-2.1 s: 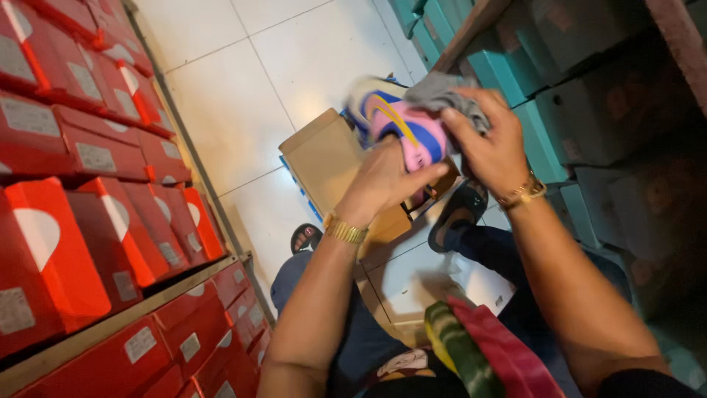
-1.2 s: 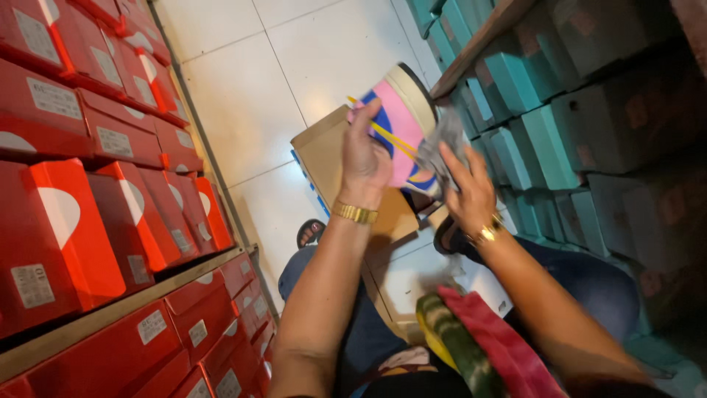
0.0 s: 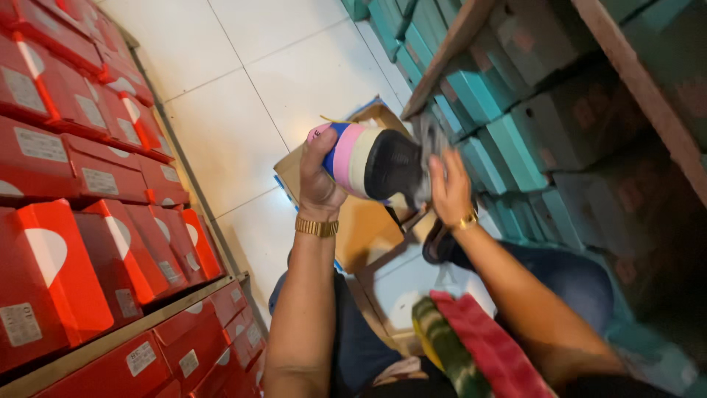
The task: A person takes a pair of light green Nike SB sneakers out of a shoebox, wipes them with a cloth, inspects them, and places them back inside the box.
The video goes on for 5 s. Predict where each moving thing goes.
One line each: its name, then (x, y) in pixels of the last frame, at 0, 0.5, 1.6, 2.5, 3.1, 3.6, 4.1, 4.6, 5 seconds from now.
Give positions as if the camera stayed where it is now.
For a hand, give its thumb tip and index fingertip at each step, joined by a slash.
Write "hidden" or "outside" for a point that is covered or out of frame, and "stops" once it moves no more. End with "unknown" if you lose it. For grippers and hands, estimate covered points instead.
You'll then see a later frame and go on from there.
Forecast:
pink, blue and cream sneaker: (373, 163) (369, 165) (342, 143) (476, 150) (444, 164) (440, 170) (470, 177) (449, 127) (408, 169)
pink, blue and cream sneaker: (407, 212) (407, 212) (407, 212) (407, 212) (396, 157) (383, 159) (406, 175) (406, 175) (380, 170)
gray cloth: (431, 155) (461, 134) hidden hidden hidden hidden hidden hidden hidden
left hand: (335, 136)/(343, 146) (294, 143)/(309, 142) (337, 131)/(332, 138) (394, 164)/(366, 155) (404, 176)/(359, 174) (393, 178)/(355, 173) (431, 181)/(455, 130) (389, 131)/(376, 123) (389, 175)/(363, 180)
right hand: (436, 166)/(436, 152) (464, 145)/(463, 133) (638, 178)/(679, 166) (472, 157)/(471, 158) (451, 177)/(453, 166) (444, 187)/(452, 171) (479, 148)/(461, 160) (464, 169)/(457, 135) (425, 179)/(428, 167)

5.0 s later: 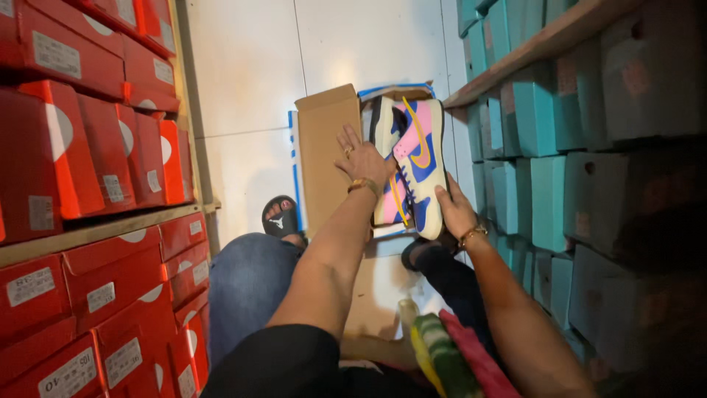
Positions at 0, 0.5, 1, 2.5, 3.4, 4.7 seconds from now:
pink, blue and cream sneaker: (421, 164) (413, 151) (410, 140) hidden hidden hidden
pink, blue and cream sneaker: (387, 155) (375, 146) (375, 146) hidden hidden hidden
blue shoebox with white stripes: (367, 163) (367, 163) (367, 163) (407, 147) (499, 361) outside
left hand: (398, 160)/(369, 154) (388, 167)/(367, 143) (403, 181)/(411, 145) (403, 183)/(376, 179) (386, 271)/(421, 253) (365, 249)/(371, 236)
right hand: (433, 183)/(444, 169) (420, 190)/(436, 165) (406, 201)/(420, 163) (426, 192)/(441, 192) outside outside

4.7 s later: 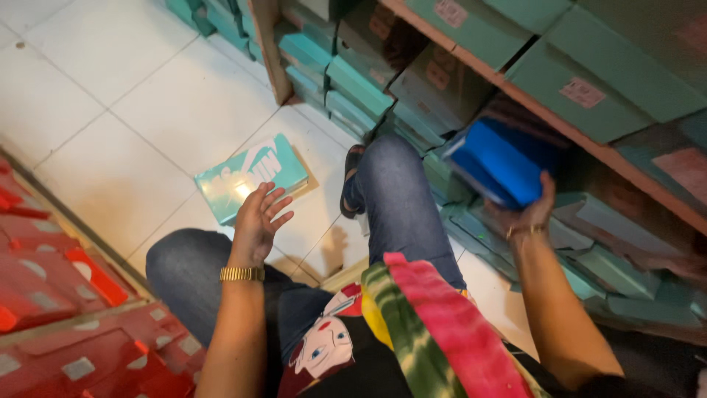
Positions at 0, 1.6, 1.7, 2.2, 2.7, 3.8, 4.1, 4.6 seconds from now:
blue shoebox with white stripes: (503, 157) (495, 129) (495, 137) (520, 140) stops
white tissue paper: hidden hidden hidden hidden hidden (186, 144) (224, 178) (289, 252)
left hand: (263, 191)/(273, 191) (180, 151)/(189, 136) (145, 126)/(127, 101) (169, 124)/(162, 118) (134, 135)/(119, 155) (139, 107)/(134, 107) (132, 108)/(134, 110) (148, 108)/(147, 113)
right hand: (548, 173)/(525, 185) (506, 123)/(504, 110) (479, 147)/(495, 140) (528, 194)/(539, 192) (299, 214)/(276, 181) (314, 129)/(311, 115) (273, 198)/(273, 179) (305, 232)/(304, 234)

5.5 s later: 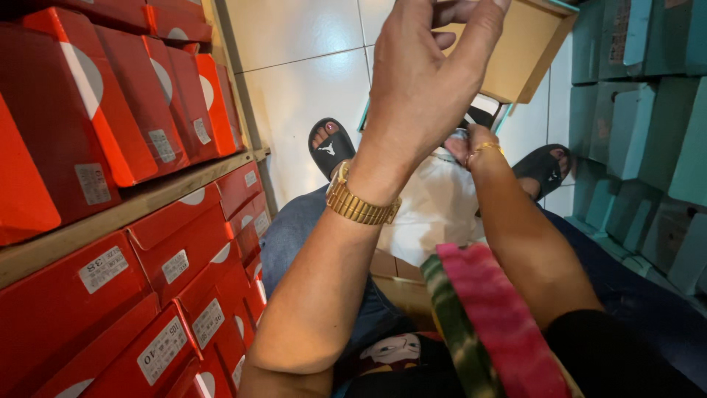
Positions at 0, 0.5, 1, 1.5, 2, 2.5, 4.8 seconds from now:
teal Nike SB shoebox: (492, 94) (497, 93) (511, 94) outside stops
left hand: (499, 5)/(492, 2) (491, 3)/outside outside (576, 83)/outside (682, 276)/(589, 153) (571, 336)/(553, 302) (609, 163)/(603, 112)
right hand: (465, 122)/(459, 123) (488, 129)/(470, 122) (528, 141)/(517, 140) (587, 139)/(580, 150) (615, 244)/(566, 187) (673, 275)/(640, 212) outside

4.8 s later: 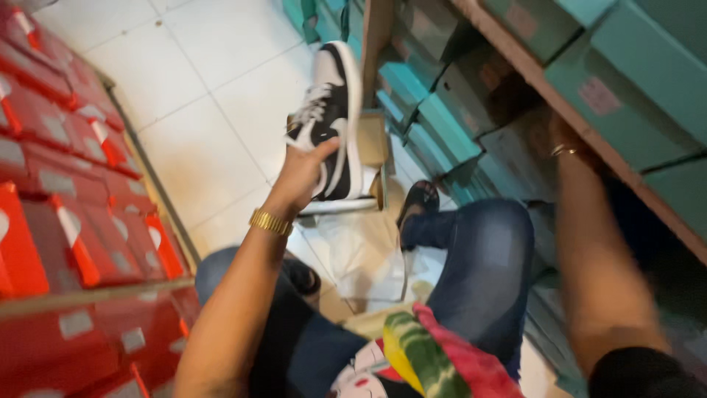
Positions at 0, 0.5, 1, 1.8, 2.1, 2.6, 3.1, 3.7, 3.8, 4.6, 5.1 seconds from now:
gray cloth: hidden hidden (498, 119) (332, 175) (311, 53) (311, 84) (370, 151) (302, 82) (315, 103) (389, 171) (320, 82)
black, gray and white sneaker: (329, 119) (281, 117) (277, 93) (248, 94) (287, 88) (286, 90) (269, 91) (269, 123) (273, 121) (293, 127) (276, 115)
left hand: (339, 148)/(326, 133) (278, 125)/(271, 117) (280, 122)/(270, 102) (264, 115)/(254, 93) (300, 122)/(288, 96) (291, 117)/(280, 94) (318, 138)/(308, 115) (308, 139)/(304, 133) (294, 131)/(289, 123) (229, 117)/(256, 107) (299, 130)/(293, 123)
right hand: (595, 103)/(581, 80) (515, 107)/(553, 97) (540, 135)/(522, 116) (346, 172)/(316, 156) (341, 74)/(302, 40) (341, 118)/(305, 85) (385, 133)/(382, 121) (315, 124)/(297, 97) (325, 146)/(309, 119) (396, 151)/(390, 141) (344, 115)/(316, 93)

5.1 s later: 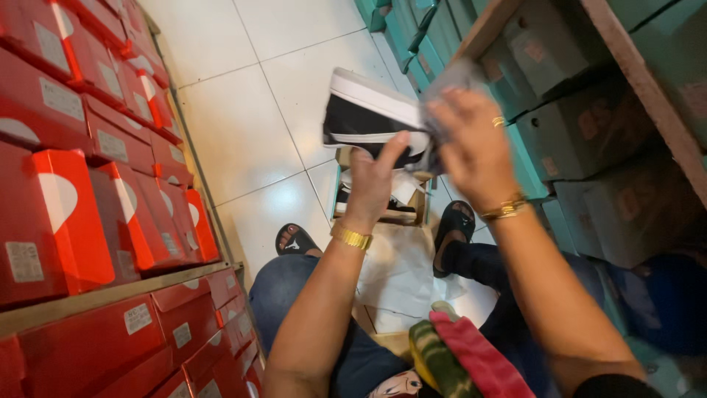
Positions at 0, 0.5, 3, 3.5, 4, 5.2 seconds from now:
gray cloth: (451, 99) (472, 119) hidden hidden hidden hidden
black, gray and white sneaker: (381, 119) (420, 170) hidden hidden (284, 117) (380, 190)
black, gray and white sneaker: (389, 207) (389, 207) (363, 200) (421, 222) (467, 211) (464, 232)
left hand: (405, 143)/(395, 131) (391, 136)/(383, 106) unknown
right hand: (464, 141)/(446, 111) (486, 122)/(487, 77) (392, 224)/(389, 198) (431, 212)/(437, 206) (456, 231)/(460, 219) (448, 241)/(450, 222)

